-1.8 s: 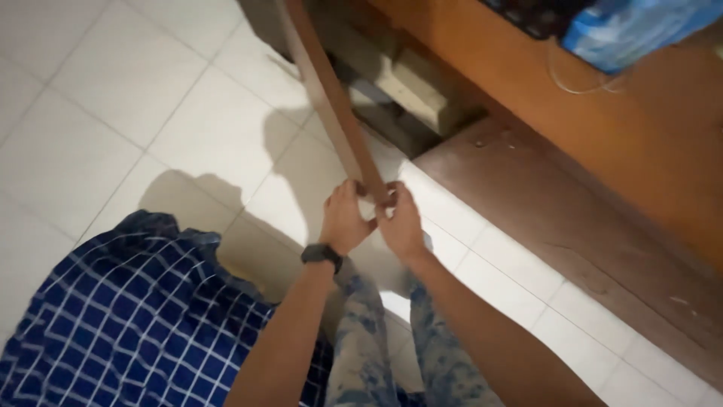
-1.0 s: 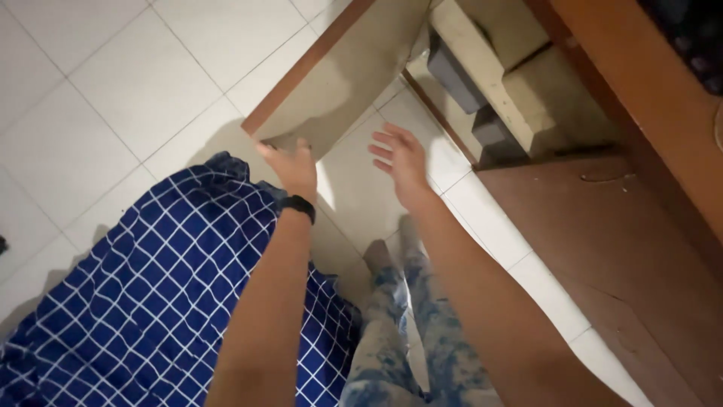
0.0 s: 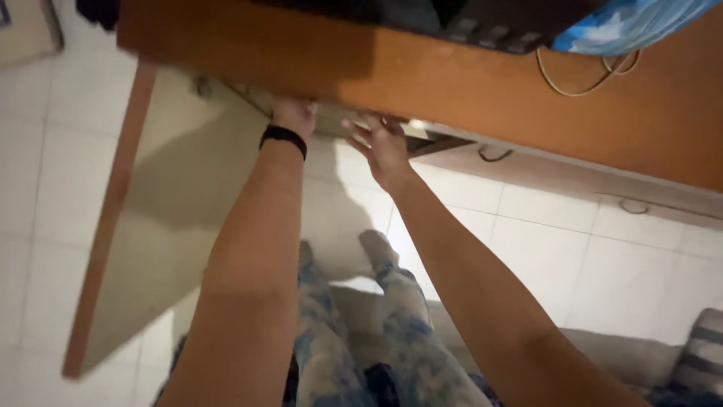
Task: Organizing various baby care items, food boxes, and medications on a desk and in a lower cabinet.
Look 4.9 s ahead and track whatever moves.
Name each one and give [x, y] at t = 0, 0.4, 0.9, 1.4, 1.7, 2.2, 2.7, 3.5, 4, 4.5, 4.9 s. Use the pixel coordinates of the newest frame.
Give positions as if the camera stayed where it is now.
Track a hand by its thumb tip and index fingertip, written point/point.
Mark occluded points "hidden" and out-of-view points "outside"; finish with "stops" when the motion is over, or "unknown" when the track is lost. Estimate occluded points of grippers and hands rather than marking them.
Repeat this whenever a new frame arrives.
yellow fabric storage box with flap lid: [313, 109] [292, 100] [264, 89] [282, 129] [288, 120] [272, 105] [267, 112] [305, 83] hidden hidden hidden
left hand: [291, 74]/[290, 70] [301, 51]/[315, 53] [287, 89]/[289, 93] [284, 181]/[286, 173] [281, 155]/[251, 155] [271, 161]/[232, 152] [222, 155]/[258, 147] [269, 65]/[286, 61] [289, 60]/[294, 57] [273, 75]/[274, 73] [301, 72]/[303, 71]
right hand: [368, 110]/[365, 107] [349, 82]/[343, 74] [325, 102]/[325, 97] [321, 185]/[321, 175] [332, 158]/[336, 154] [336, 73]/[337, 95] [317, 160]/[314, 154] [334, 75]/[339, 69] [354, 63]/[353, 64] [357, 69]/[354, 68] [363, 54]/[353, 56]

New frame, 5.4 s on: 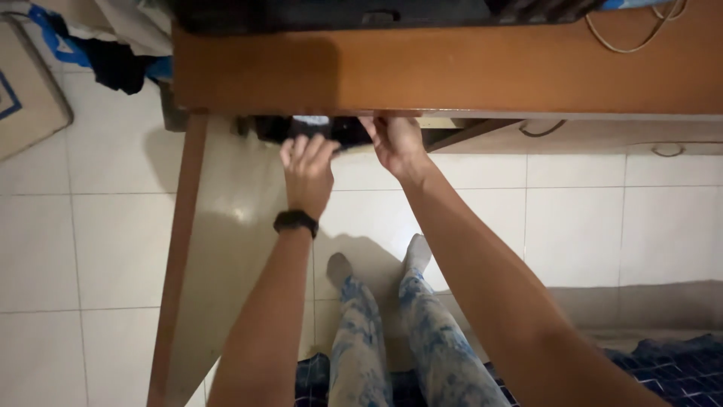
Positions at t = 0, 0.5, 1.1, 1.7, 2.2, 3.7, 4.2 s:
yellow fabric storage box with flap lid: [322, 130] [332, 184] [345, 192] [345, 192] [345, 192] [325, 148] [331, 145]
blue plastic packet: [627, 3] [627, 3] [627, 3] outside [651, 155] [347, 174] hidden
left hand: [328, 151]/[335, 145] [341, 241]/[346, 235] [521, 196]/[529, 189] [632, 93]/[629, 36] [634, 163]/[566, 104] [302, 139]/[313, 138] [311, 182]/[315, 185]
right hand: [390, 95]/[376, 93] [398, 170]/[378, 168] [621, 126]/[610, 130] [626, 25]/outside [631, 213]/[672, 185] [364, 185]/[366, 159] [418, 200]/[410, 213]

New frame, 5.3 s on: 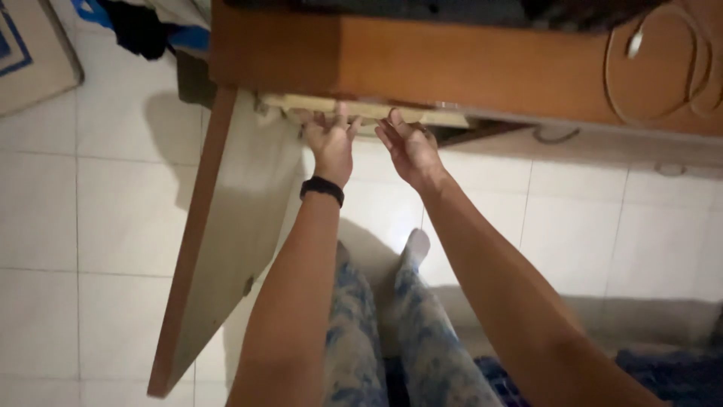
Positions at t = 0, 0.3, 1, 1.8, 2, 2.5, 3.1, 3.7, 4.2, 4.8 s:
brown cabinet door: [542, 141] [542, 141] [592, 151] [587, 148] [653, 170] [638, 242] [674, 264] stops
yellow fabric storage box with flap lid: [345, 110] hidden hidden [388, 122] stops
left hand: [345, 105]/[327, 93] [352, 100]/[343, 100] [498, 165]/[520, 122] [484, 129]/[483, 100] [505, 191]/[505, 173] [550, 286]/[566, 280] [482, 162]/[475, 154] [409, 106]/[403, 100] [411, 120]/[404, 114] [430, 130]/[421, 122]
right hand: [405, 111]/[397, 115] [428, 111]/[418, 110] [540, 139]/[564, 133] [511, 134]/[522, 113] [529, 183]/[545, 180] [623, 319]/[636, 326] [528, 204]/[533, 191] [486, 96]/[477, 90] [487, 108]/[488, 109] [500, 114]/[496, 112]

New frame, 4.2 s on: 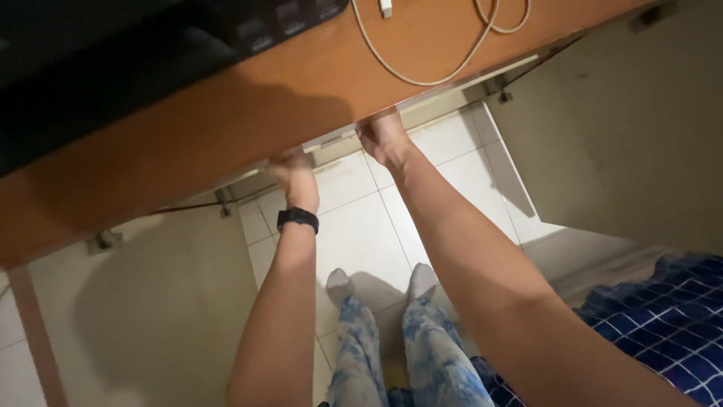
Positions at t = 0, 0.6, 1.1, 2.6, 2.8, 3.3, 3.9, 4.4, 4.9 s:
yellow fabric storage box with flap lid: hidden hidden hidden [339, 222] [341, 230] [382, 253] [398, 248] [400, 234] [363, 223]
white and tan carton: hidden hidden hidden hidden hidden hidden outside outside [642, 76]
left hand: [289, 141]/[283, 135] [323, 139]/[313, 133] [323, 132]/[313, 122] [375, 256]/[364, 238] [397, 266]/[395, 242] [403, 272]/[401, 273] [435, 242]/[429, 231] [439, 243]/[430, 226] [361, 246]/[372, 201]
right hand: [360, 94]/[363, 94] [377, 94]/[374, 93] [364, 116]/[357, 100] [418, 243]/[417, 234] [469, 221]/[466, 219] [656, 19]/outside [620, 14]/outside outside [657, 143]/[722, 110]

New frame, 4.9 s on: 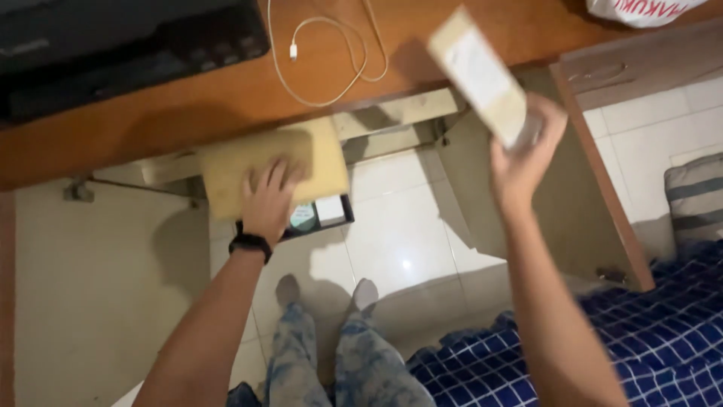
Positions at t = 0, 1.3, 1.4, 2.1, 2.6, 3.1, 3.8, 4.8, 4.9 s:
brown cabinet door: [96, 288] [96, 288] [96, 288] [96, 288] [96, 288] [96, 288] [96, 288] [119, 277] [115, 270]
brown cabinet door: [554, 198] [554, 198] [554, 198] [554, 198] [554, 198] [554, 198] [554, 198] [530, 169] [521, 162]
yellow fabric storage box with flap lid: [277, 175] [275, 194] [277, 188] [272, 168] [286, 160] [277, 155] [257, 145] stops
white and tan carton: [480, 77] [314, 223] [314, 223] hidden hidden hidden hidden hidden hidden
left hand: [292, 206]/[300, 168] [293, 191]/[298, 160] [294, 190]/[299, 162] [306, 211]/[314, 184] [304, 165]/[316, 140] [296, 153]/[299, 139] [220, 241]/[220, 226] [120, 327]/[61, 319] [119, 326]/[41, 321]
right hand: [499, 130]/[529, 104] [345, 219]/[373, 206] [354, 221]/[351, 220] [338, 186]/[330, 184] [324, 149]/[344, 151] [341, 135]/[346, 129] [540, 215]/[605, 187] [582, 223]/[610, 196] [573, 218]/[599, 193]

